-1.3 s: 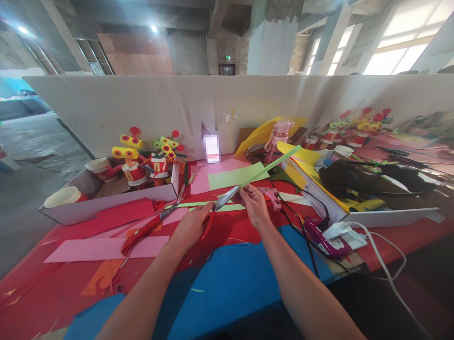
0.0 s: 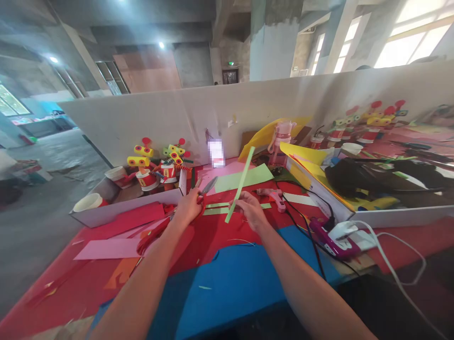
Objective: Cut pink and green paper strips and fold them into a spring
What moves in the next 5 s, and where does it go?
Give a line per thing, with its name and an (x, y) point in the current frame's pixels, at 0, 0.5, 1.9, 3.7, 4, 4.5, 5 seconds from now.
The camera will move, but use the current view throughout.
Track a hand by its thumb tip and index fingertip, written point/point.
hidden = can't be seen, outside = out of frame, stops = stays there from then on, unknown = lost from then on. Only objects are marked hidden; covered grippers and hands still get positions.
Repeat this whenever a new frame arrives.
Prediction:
green paper strip: (240, 186) (235, 181) (198, 237) (242, 245) (243, 244) (246, 241) (241, 243)
pink paper strip: hidden hidden hidden hidden hidden (198, 216) (213, 227)

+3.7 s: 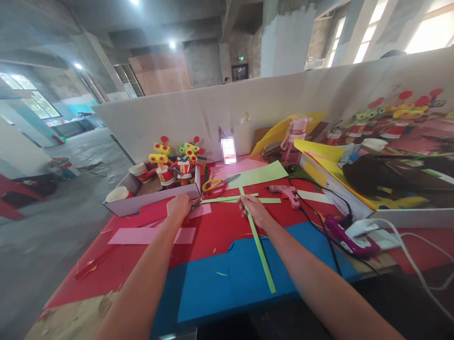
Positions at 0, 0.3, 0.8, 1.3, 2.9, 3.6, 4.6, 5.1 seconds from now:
pink paper strip: hidden hidden (214, 208) (228, 219) (217, 258) (219, 258) (211, 262) (210, 264)
pink hot glue gun: (287, 193) (287, 193) (287, 193) (287, 193) (287, 193) hidden (256, 197) (254, 197)
left hand: (192, 202)/(190, 205) (189, 201)/(190, 205) (228, 190)/(225, 193) (244, 203)/(237, 206) (238, 202)/(235, 209) stops

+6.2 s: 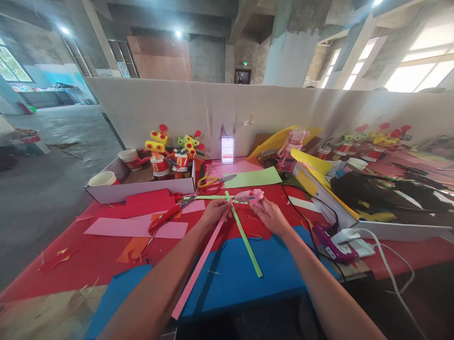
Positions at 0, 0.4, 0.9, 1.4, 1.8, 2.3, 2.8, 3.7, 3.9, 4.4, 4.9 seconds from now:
green paper strip: (243, 235) (244, 235) (243, 235) (243, 235) (243, 235) (244, 236) (244, 237) (260, 239) (259, 241) (253, 246) (245, 240)
pink paper strip: (202, 260) (203, 259) (202, 258) (201, 257) (200, 258) (196, 253) (198, 253) (203, 250) (210, 250) stops
pink hot glue gun: (251, 197) (252, 197) (252, 197) (252, 197) (252, 198) (262, 195) (274, 193) (276, 196) stops
left hand: (234, 204)/(231, 210) (235, 204)/(232, 209) (235, 204)/(231, 209) (236, 204)/(232, 209) (237, 204)/(232, 209) (233, 202)/(232, 206) (230, 200)/(230, 203) (223, 194)/(221, 198) (228, 197)/(225, 202) (234, 202)/(231, 207) (236, 203)/(233, 209)
right hand: (252, 205)/(249, 199) (252, 205)/(250, 200) (252, 205)/(250, 200) (253, 205)/(250, 197) (253, 204)/(252, 204) (259, 202)/(258, 210) (273, 194)/(277, 200) (238, 201)/(236, 201) (240, 195)/(235, 203) (234, 201)/(237, 207) (234, 200)/(236, 203)

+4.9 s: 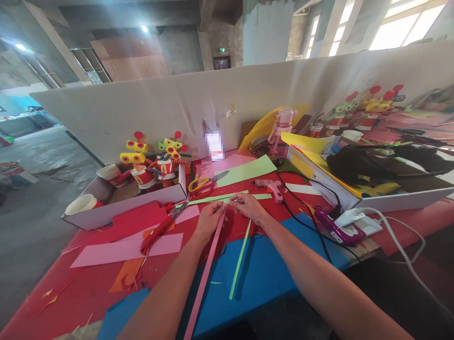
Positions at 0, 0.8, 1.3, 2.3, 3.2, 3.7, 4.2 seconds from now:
green paper strip: (245, 242) (243, 242) (244, 243) (196, 164) (211, 183) (217, 181) (215, 180)
pink paper strip: (208, 264) (206, 266) (218, 270) (255, 190) (265, 183) (274, 184) (272, 179)
right hand: (226, 202)/(230, 204) (227, 203)/(230, 205) (224, 208)/(228, 211) (219, 206)/(217, 205) (227, 201)/(228, 207) (232, 201)/(235, 207) (233, 203)/(234, 205)

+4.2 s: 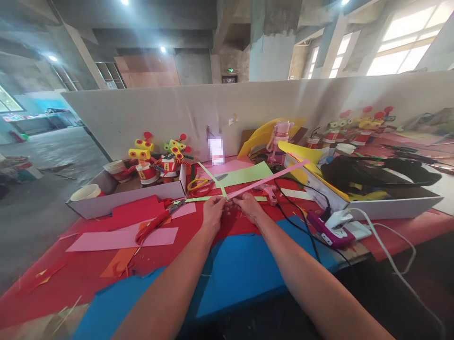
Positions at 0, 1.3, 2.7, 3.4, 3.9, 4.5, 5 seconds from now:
green paper strip: (214, 178) (231, 180) (237, 176) (235, 183) (248, 180) (251, 181) (254, 179)
pink paper strip: (267, 179) (183, 203) (180, 195) (178, 191) (203, 167) stops

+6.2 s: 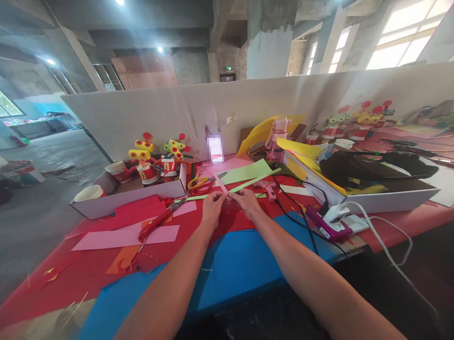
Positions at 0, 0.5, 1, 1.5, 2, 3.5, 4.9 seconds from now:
green paper strip: (254, 180) (262, 174) (267, 205) (193, 208) (191, 203) (190, 198) (207, 189)
pink paper strip: (218, 179) (213, 184) (215, 184) (228, 181) (230, 181) (232, 157) (240, 163)

